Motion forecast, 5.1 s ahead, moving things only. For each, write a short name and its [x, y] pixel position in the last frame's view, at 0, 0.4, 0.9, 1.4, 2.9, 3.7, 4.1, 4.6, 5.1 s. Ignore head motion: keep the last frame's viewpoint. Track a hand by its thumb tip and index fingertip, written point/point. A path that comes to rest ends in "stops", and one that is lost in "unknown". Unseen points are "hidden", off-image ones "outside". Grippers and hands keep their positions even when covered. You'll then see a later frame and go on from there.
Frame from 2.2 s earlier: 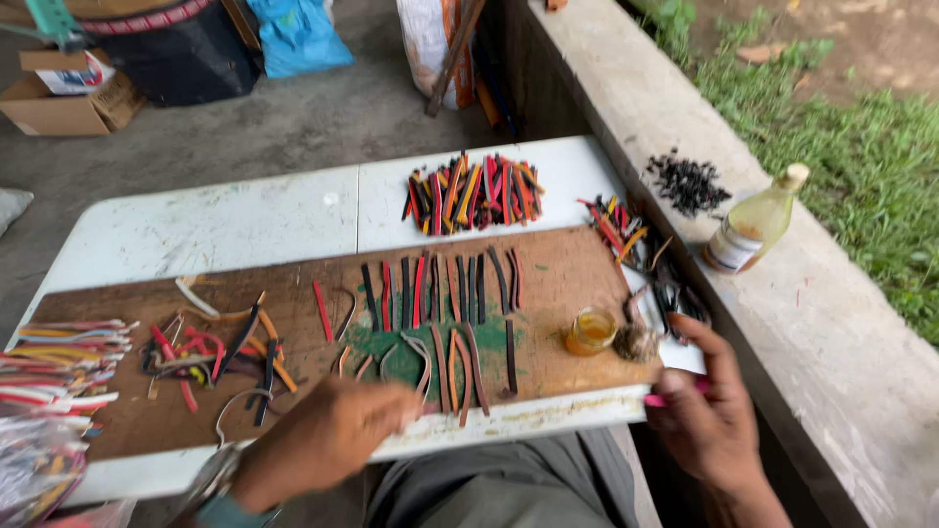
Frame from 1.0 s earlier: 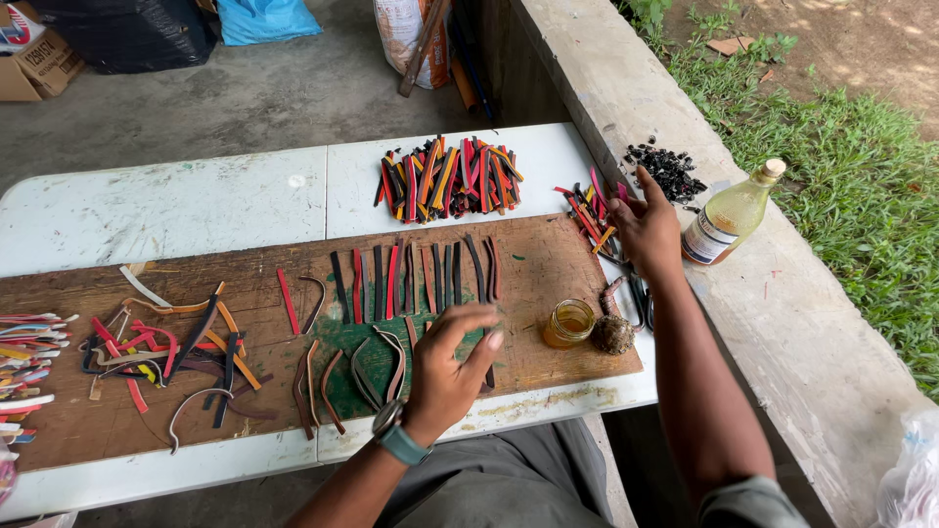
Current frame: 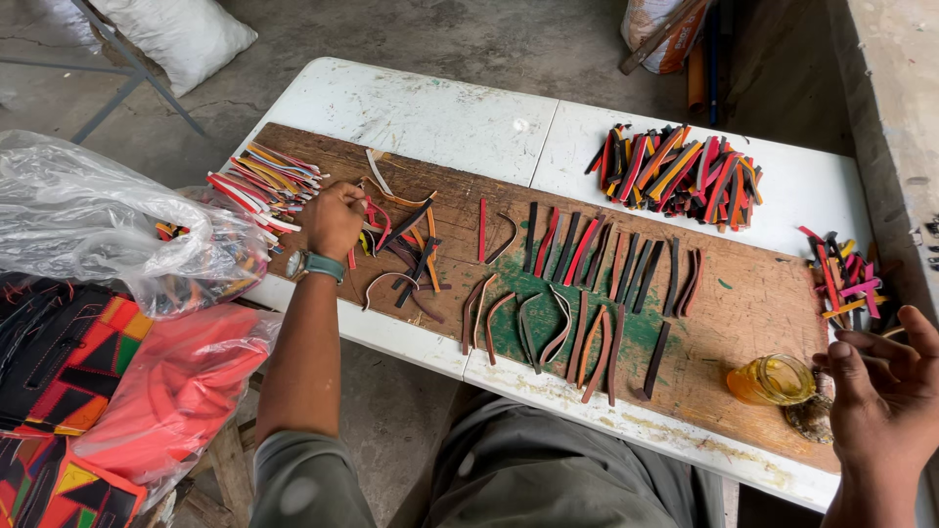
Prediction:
crimson leather strip: [383, 224] [383, 224] [390, 204] [399, 179] [716, 396] [694, 370] [697, 367] [708, 368] [722, 378]
left hand: [365, 199]/[360, 194] [349, 209]/[352, 208] [391, 213]/[377, 197] [398, 184]/[390, 167] [711, 387]/[748, 341] [676, 381]/[697, 342] [677, 375]/[702, 331] [686, 378]/[720, 327] [703, 384]/[740, 334]
right hand: [841, 353]/[897, 334] [810, 346]/[862, 325] [776, 361]/[816, 327] [765, 369]/[799, 334] [804, 433]/[813, 352] [769, 411]/[778, 373] [815, 440]/[821, 380] [807, 447]/[819, 403] [753, 445]/[783, 355]

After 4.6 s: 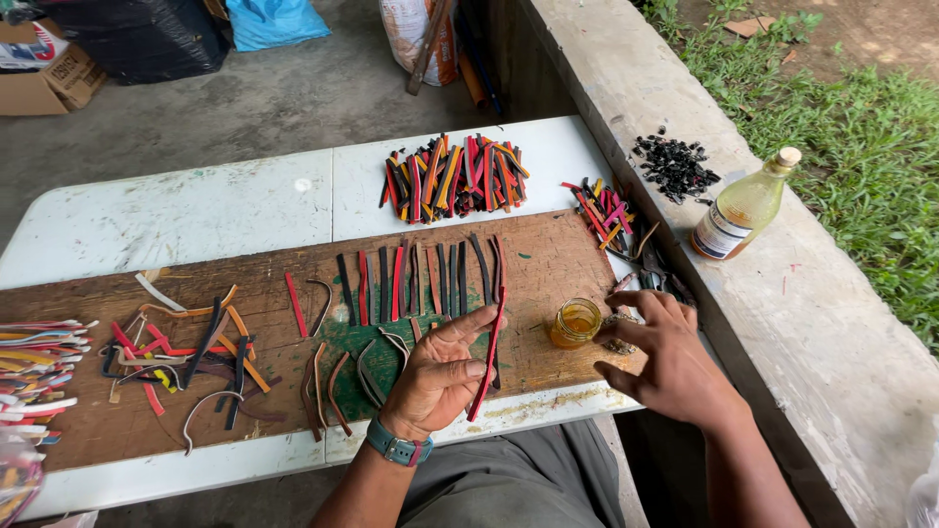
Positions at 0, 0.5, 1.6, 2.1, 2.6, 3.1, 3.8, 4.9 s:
crimson leather strip: [491, 353] [499, 357] [496, 346] [495, 336] [497, 325] [498, 335] [572, 250] [573, 246]
left hand: [480, 369]/[490, 313] [491, 369]/[504, 313] [487, 361]/[496, 317] [484, 362]/[496, 305] [486, 372]/[498, 298] [485, 383]/[497, 306] [579, 265]/[575, 229] [189, 303]/[184, 299]
right hand: [594, 374]/[589, 334] [540, 402]/[526, 319] [531, 416]/[512, 348] [527, 433]/[505, 374] [524, 440]/[509, 394] [519, 401]/[511, 343] [709, 350]/[734, 304] [588, 346]/[590, 324]

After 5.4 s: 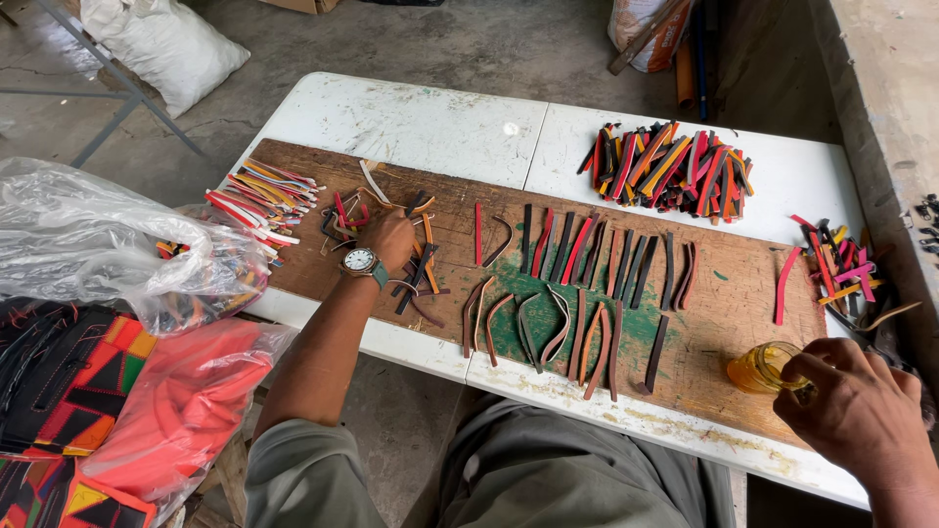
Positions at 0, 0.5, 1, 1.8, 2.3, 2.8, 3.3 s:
orange-red leather strip: hidden hidden [404, 187] [927, 449] outside [932, 437] outside
left hand: [403, 244]/[399, 242] [404, 235]/[403, 232] [389, 184]/[380, 172] [686, 387]/[717, 334] [685, 385]/[719, 332] stops
right hand: [780, 400]/[793, 382] [780, 402]/[788, 372] [780, 397]/[810, 360] [796, 463]/[763, 354] [767, 450]/[750, 362] [722, 456]/[729, 382] [737, 411]/[749, 335]

